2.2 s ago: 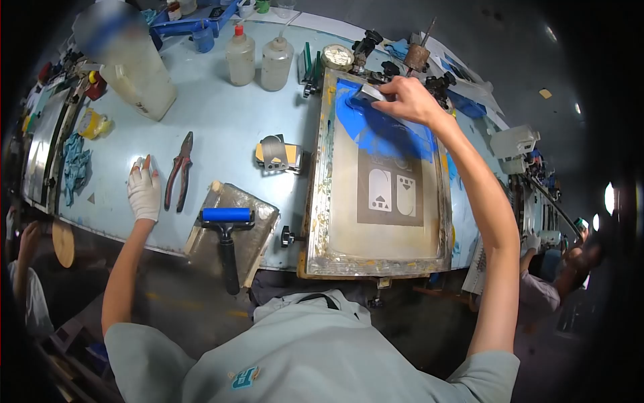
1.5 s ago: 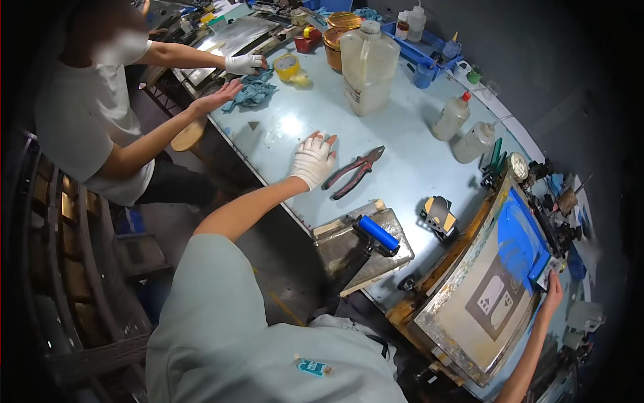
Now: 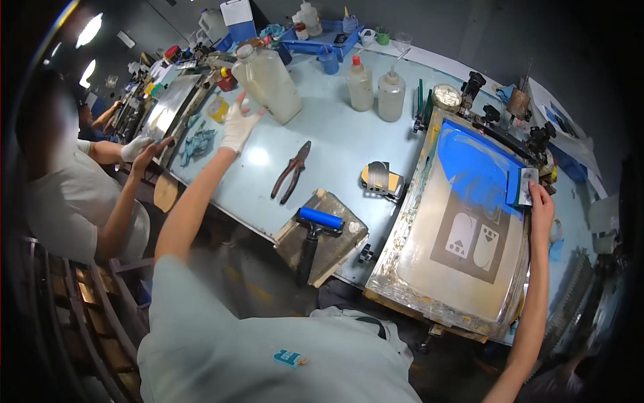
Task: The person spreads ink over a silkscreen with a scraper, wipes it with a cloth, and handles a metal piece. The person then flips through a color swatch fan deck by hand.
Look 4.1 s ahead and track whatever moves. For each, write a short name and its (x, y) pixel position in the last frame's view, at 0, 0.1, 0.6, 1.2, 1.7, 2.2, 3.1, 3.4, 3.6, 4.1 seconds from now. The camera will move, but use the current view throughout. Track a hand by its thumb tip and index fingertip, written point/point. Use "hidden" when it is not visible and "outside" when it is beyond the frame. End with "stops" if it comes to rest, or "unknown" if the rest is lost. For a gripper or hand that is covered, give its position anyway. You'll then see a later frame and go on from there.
metal-handled ink scraper: (522, 186) (522, 187) (522, 187) (521, 186) (523, 187) (523, 189) (522, 188) (523, 186) (522, 172) (481, 139)
large translucent plastic jug: (268, 85) (269, 83) (278, 65) stops
left hand: (262, 113)/(245, 98) (272, 100)/(257, 91) (285, 77)/(266, 72) (406, 291)/(458, 189) (339, 209)/(360, 133) (364, 276)/(411, 234) (300, 155)/(294, 131) (293, 158)/(287, 145) stops
right hand: (532, 183)/(528, 192) (533, 182)/(529, 191) (531, 183)/(527, 187) (532, 181)/(529, 186) (532, 184)/(531, 194) (535, 187)/(534, 200) (532, 184)/(533, 202) (530, 183)/(532, 195) (522, 172)/(531, 176) (482, 147)/(489, 143)

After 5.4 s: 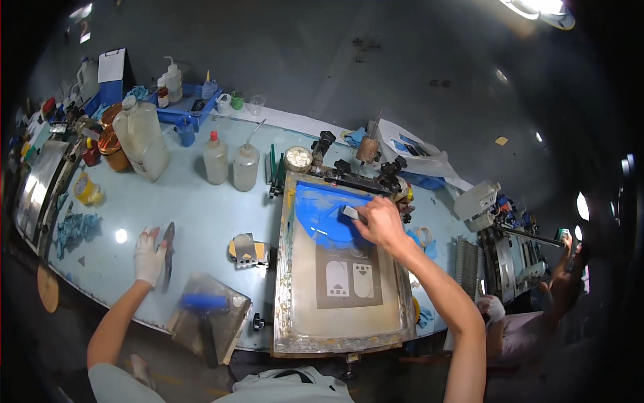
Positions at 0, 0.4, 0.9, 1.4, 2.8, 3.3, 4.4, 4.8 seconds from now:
metal-handled ink scraper: (348, 214) (352, 230) (352, 217) (350, 238) (388, 217) stops
bright blue wiping cloth: (423, 245) (423, 245) (423, 245) (423, 245) (423, 245) (423, 245) (454, 223) (454, 211)
right hand: (356, 223)/(358, 212) (366, 239)/(362, 226) (364, 226)/(363, 216) (366, 244)/(364, 235) (395, 211)/(401, 226) (414, 212)/(415, 223) (459, 230)/(454, 226) (462, 211)/(452, 201)

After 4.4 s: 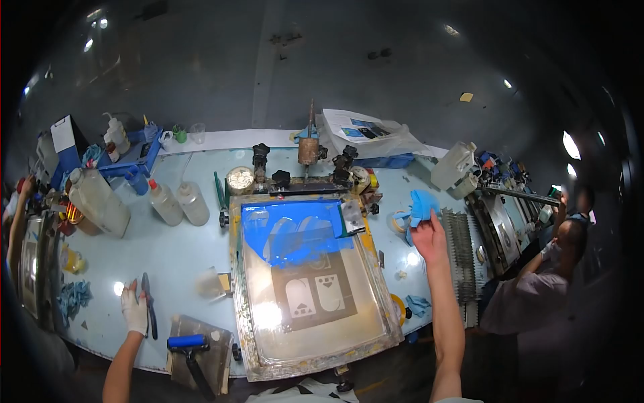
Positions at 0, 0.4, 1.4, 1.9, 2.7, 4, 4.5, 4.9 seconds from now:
bright blue wiping cloth: (422, 207) (412, 197) (320, 193) (321, 192) (313, 199) (391, 212) (400, 227) (406, 229)
right hand: (432, 210)/(426, 207) (427, 191)/(413, 182) (331, 189)/(327, 187) (331, 186)/(329, 184) (311, 189)/(310, 188) (392, 205)/(392, 196) (407, 226)/(407, 213) (417, 233)/(416, 224)

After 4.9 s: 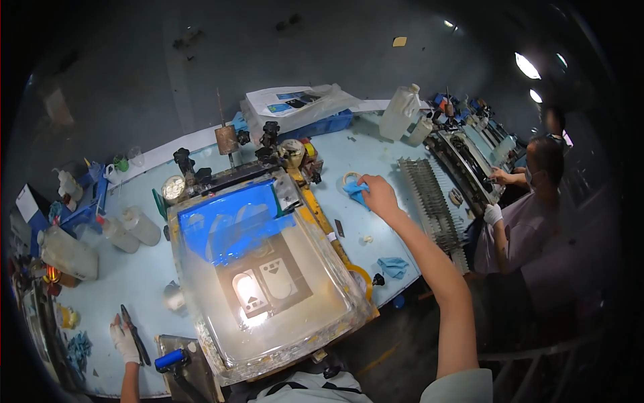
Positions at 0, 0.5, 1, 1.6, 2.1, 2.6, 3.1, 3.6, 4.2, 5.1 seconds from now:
bright blue wiping cloth: (355, 190) (358, 217) (358, 217) (358, 217) (349, 193) (348, 187) stops
small pale blue rag: (392, 267) (392, 267) (392, 267) (392, 267) (392, 267) (392, 267) (392, 267) (390, 268) (358, 202) (358, 202)
beige masking tape roll: (350, 180) (351, 180) (323, 157) (320, 150) stops
small whitish scrap: (366, 240) (366, 240) (366, 240) (366, 240) (366, 240) (366, 240) (323, 212) hidden hidden hidden
right hand: (366, 192)/(362, 183) (351, 189)/(350, 186) (326, 167)/(324, 164) (369, 195)/(372, 190) (356, 204)/(358, 201) (367, 221)/(368, 214) (323, 216)/(323, 211) (388, 265)/(391, 252) (377, 212)/(380, 208) (314, 201)/(317, 201)

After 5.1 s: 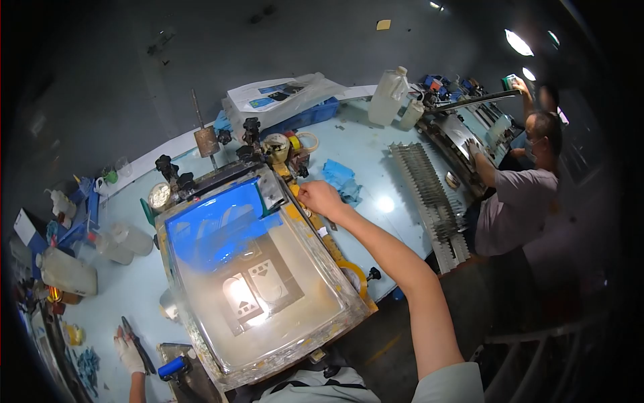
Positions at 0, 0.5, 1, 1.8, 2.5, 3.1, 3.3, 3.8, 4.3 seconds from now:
left hand: (125, 336)/(119, 328) (128, 336)/(121, 329) (129, 337)/(120, 331) outside outside outside outside outside outside
right hand: (302, 196)/(305, 196) (325, 213)/(329, 214) (361, 255)/(363, 278) outside/(297, 402) outside outside outside/(309, 402) (291, 402)/(309, 402) outside

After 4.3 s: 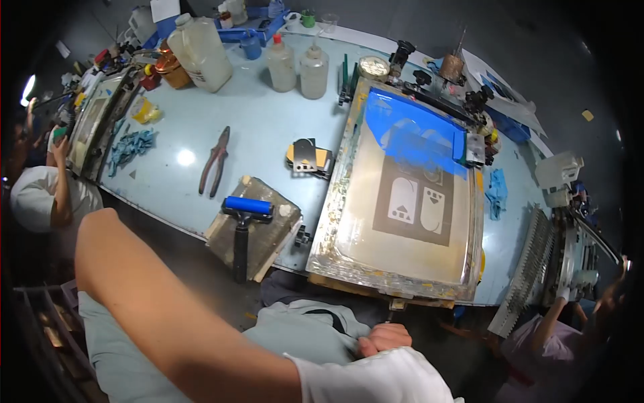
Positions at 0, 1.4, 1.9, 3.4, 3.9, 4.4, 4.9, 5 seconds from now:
metal-handled ink scraper: (471, 147) (471, 147) (469, 152) (412, 104) (450, 126) (418, 133) (420, 143) (439, 133)
yellow tape roll: (482, 264) (495, 253) (487, 246) stops
left hand: outside (326, 251)/(307, 272) (235, 143)/(235, 139) (195, 144)/(193, 128) stops
right hand: (354, 341)/(373, 349) (487, 265)/(497, 261) (479, 153)/(485, 158) (411, 111)/(422, 108) (453, 137)/(458, 132) (429, 152)/(426, 134) (436, 158)/(434, 140) (447, 146)/(452, 136)

